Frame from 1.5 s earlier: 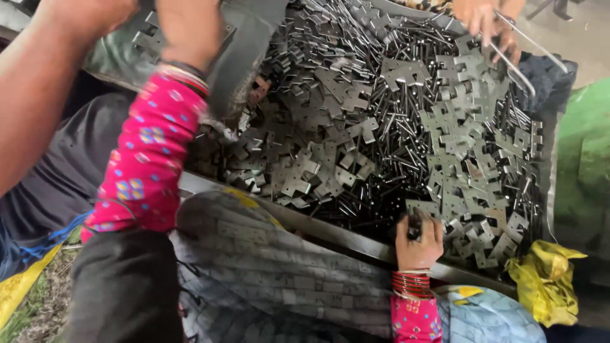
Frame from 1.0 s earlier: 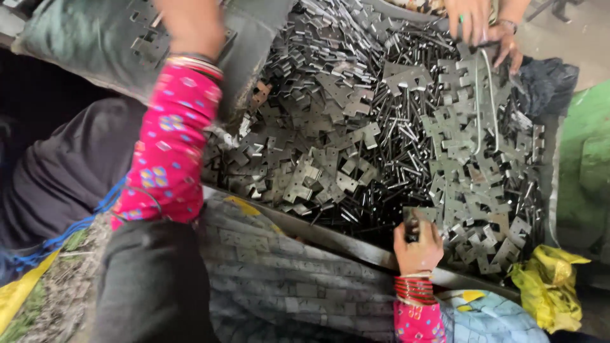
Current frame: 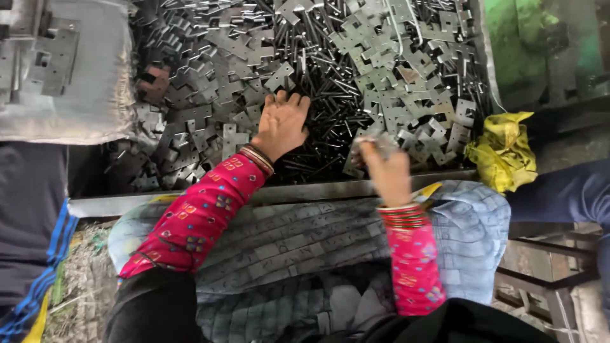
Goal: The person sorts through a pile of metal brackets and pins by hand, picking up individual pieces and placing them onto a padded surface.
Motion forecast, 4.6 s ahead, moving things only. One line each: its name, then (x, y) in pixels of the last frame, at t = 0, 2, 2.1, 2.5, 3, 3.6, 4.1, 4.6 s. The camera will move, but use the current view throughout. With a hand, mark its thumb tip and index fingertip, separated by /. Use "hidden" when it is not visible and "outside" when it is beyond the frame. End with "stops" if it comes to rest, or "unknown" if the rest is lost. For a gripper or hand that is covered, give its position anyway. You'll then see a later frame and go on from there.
notched steel hinge leaf: hidden (362, 139) (361, 141) (354, 136) (397, 142) (378, 136) (350, 130) (328, 105)
notched steel hinge leaf: hidden hidden hidden hidden hidden (296, 80) (346, 131) (320, 112)
right hand: (363, 145)/(358, 142) (343, 152)/(363, 152) (343, 152)/(360, 152) (339, 149)/(353, 142) (394, 142)/(390, 130) (364, 128)/(364, 130) (357, 132)/(344, 127) (355, 151)/(367, 133)

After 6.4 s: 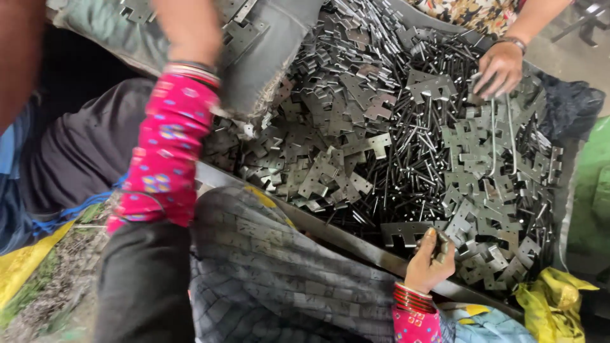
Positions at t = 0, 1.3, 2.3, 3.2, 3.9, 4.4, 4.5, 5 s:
notched steel hinge leaf: (434, 243) (398, 212) (427, 189) hidden hidden hidden hidden hidden
notched steel hinge leaf: hidden (395, 142) (420, 187) hidden hidden hidden hidden hidden
notched steel hinge leaf: hidden hidden (459, 236) (452, 227) (495, 243) (388, 206) (386, 206) (443, 246)
notched steel hinge leaf: hidden hidden hidden hidden hidden (371, 180) (386, 175) (407, 165)
left hand: (225, 8)/(222, 13) (397, 135)/(389, 130) (411, 189)/(420, 175) (270, 6)/(268, 2) (354, 177)/(355, 174) (369, 178)/(371, 170) (382, 171)/(381, 163) (411, 164)/(406, 159)
right hand: (431, 232)/(431, 232) (386, 213)/(400, 214) (441, 222)/(456, 221) (440, 218)/(458, 220) (502, 246)/(498, 233) (379, 211)/(394, 212) (376, 211)/(391, 212) (461, 236)/(446, 226)

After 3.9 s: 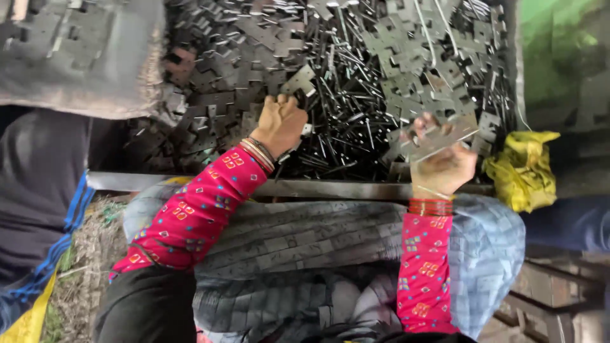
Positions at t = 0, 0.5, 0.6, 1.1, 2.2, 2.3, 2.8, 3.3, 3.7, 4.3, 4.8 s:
notched steel hinge leaf: (438, 138) (336, 145) (334, 144) (398, 160) (358, 121) (353, 112) (283, 27) hidden hidden hidden hidden
notched steel hinge leaf: hidden (308, 126) (318, 115) (324, 97) (349, 120) (345, 112) (275, 31) hidden hidden hidden hidden
notched steel hinge leaf: hidden hidden hidden hidden (413, 138) (405, 141) (383, 139) (376, 160) (371, 161) (407, 153) (351, 155)
notched steel hinge leaf: hidden hidden hidden hidden hidden hidden hidden hidden hidden (290, 135) (314, 89)
left hand: (293, 129)/(293, 126) (306, 124)/(303, 116) (312, 113)/(308, 104) (327, 94)/(321, 91) (340, 124)/(342, 113) (333, 118)/(335, 104) (269, 49)/(271, 21) (103, 25)/(92, 5) (147, 42)/(103, 13) (285, 121)/(285, 120) (314, 90)/(307, 83)
right hand: (444, 138)/(439, 127) (329, 153)/(344, 147) (327, 154)/(341, 149) (411, 144)/(395, 139) (389, 148)/(409, 143) (381, 154)/(408, 148) (399, 158)/(404, 143) (366, 166)/(363, 151) (365, 162)/(362, 152) (400, 149)/(389, 141) (338, 159)/(350, 156)

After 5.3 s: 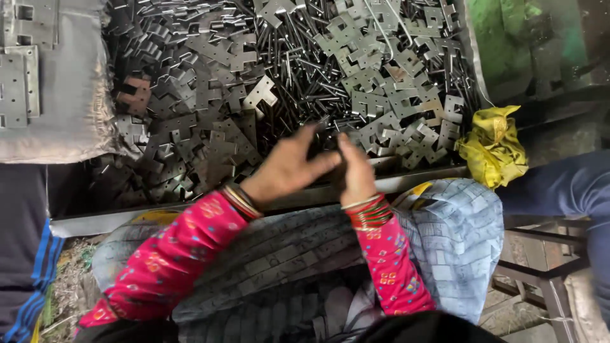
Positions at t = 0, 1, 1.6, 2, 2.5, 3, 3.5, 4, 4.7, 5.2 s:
notched steel hinge leaf: (330, 143) (291, 116) (269, 103) (276, 110) (277, 112) (155, 42) hidden hidden hidden hidden
notched steel hinge leaf: (324, 140) (289, 117) (267, 104) (274, 111) (275, 113) (152, 45) hidden hidden hidden hidden
notched steel hinge leaf: hidden (387, 112) (297, 174) (302, 171) (296, 168) (337, 161) (328, 159) (332, 149) (367, 140) (337, 146)
notched steel hinge leaf: hidden hidden hidden hidden hidden hidden hidden hidden (241, 77) (331, 147)
left hand: (329, 152)/(319, 123) (278, 135)/(278, 120) (260, 129)/(259, 115) (264, 134)/(262, 122) (264, 133)/(264, 122) (154, 79)/(149, 55) (5, 75)/outside (231, 122)/(228, 116) (224, 73)/(209, 52) (330, 161)/(315, 135)
right hand: (344, 140)/(334, 137) (410, 128)/(406, 121) (294, 184)/(303, 173) (294, 182)/(304, 167) (293, 175)/(303, 168) (324, 160)/(325, 160) (314, 158)/(318, 156) (320, 152)/(327, 146) (380, 121)/(371, 126) (342, 128)/(326, 134)

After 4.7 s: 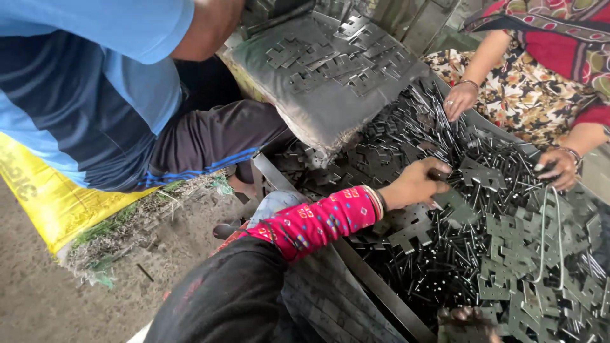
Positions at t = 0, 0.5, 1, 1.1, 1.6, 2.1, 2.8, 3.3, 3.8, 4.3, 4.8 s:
notched steel hinge leaf: (462, 326) (457, 304) (455, 164) (429, 111) hidden hidden hidden hidden hidden hidden hidden
notched steel hinge leaf: (453, 202) (451, 299) (452, 162) (426, 110) hidden hidden hidden hidden hidden hidden hidden
notched steel hinge leaf: hidden hidden (478, 324) (477, 321) (482, 321) (491, 329) (498, 334) outside (494, 323) (468, 299) hidden
notched steel hinge leaf: hidden hidden hidden hidden hidden hidden (433, 226) (454, 244) (464, 238) (462, 295) hidden
left hand: (448, 191)/(450, 174) (447, 307)/(447, 279) (437, 187)/(451, 174) (410, 133)/(418, 119) (412, 143)/(413, 127) (425, 233)/(425, 218) (426, 231)/(431, 224) (457, 240)/(454, 234) (468, 232)/(467, 232) (461, 302)/(478, 282) (423, 150)/(437, 144)
right hand: (488, 327)/(478, 321) (474, 298)/(452, 287) (459, 320)/(493, 329) (453, 318)/(495, 331) (467, 316)/(488, 326) (483, 323)/(497, 336) (493, 322)/(506, 325) outside (483, 309)/(488, 312) (484, 300)/(471, 286) (482, 276)/(496, 284)

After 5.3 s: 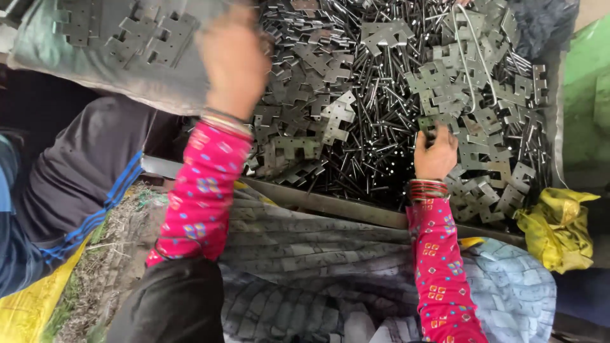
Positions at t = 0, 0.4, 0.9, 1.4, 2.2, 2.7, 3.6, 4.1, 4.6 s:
notched steel hinge leaf: (436, 124) (453, 142) (466, 166) (435, 159) (366, 72) hidden hidden hidden hidden
notched steel hinge leaf: hidden hidden (361, 115) (376, 78) (361, 74) hidden hidden hidden hidden
notched steel hinge leaf: hidden hidden hidden hidden (431, 148) (437, 132) (468, 164) (403, 146) (429, 185)
left hand: (251, 46)/(241, 30) (339, 134)/(333, 124) (359, 120)/(353, 115) (365, 64)/(378, 72) (341, 95)/(345, 79) unknown
right hand: (421, 133)/(436, 124) (484, 146)/(483, 137) (448, 158)/(442, 149) (418, 149)/(423, 150) (412, 147)/(428, 143) (413, 136)/(443, 139) (473, 159)/(472, 148) (394, 155)/(407, 151) (458, 167)/(445, 164)

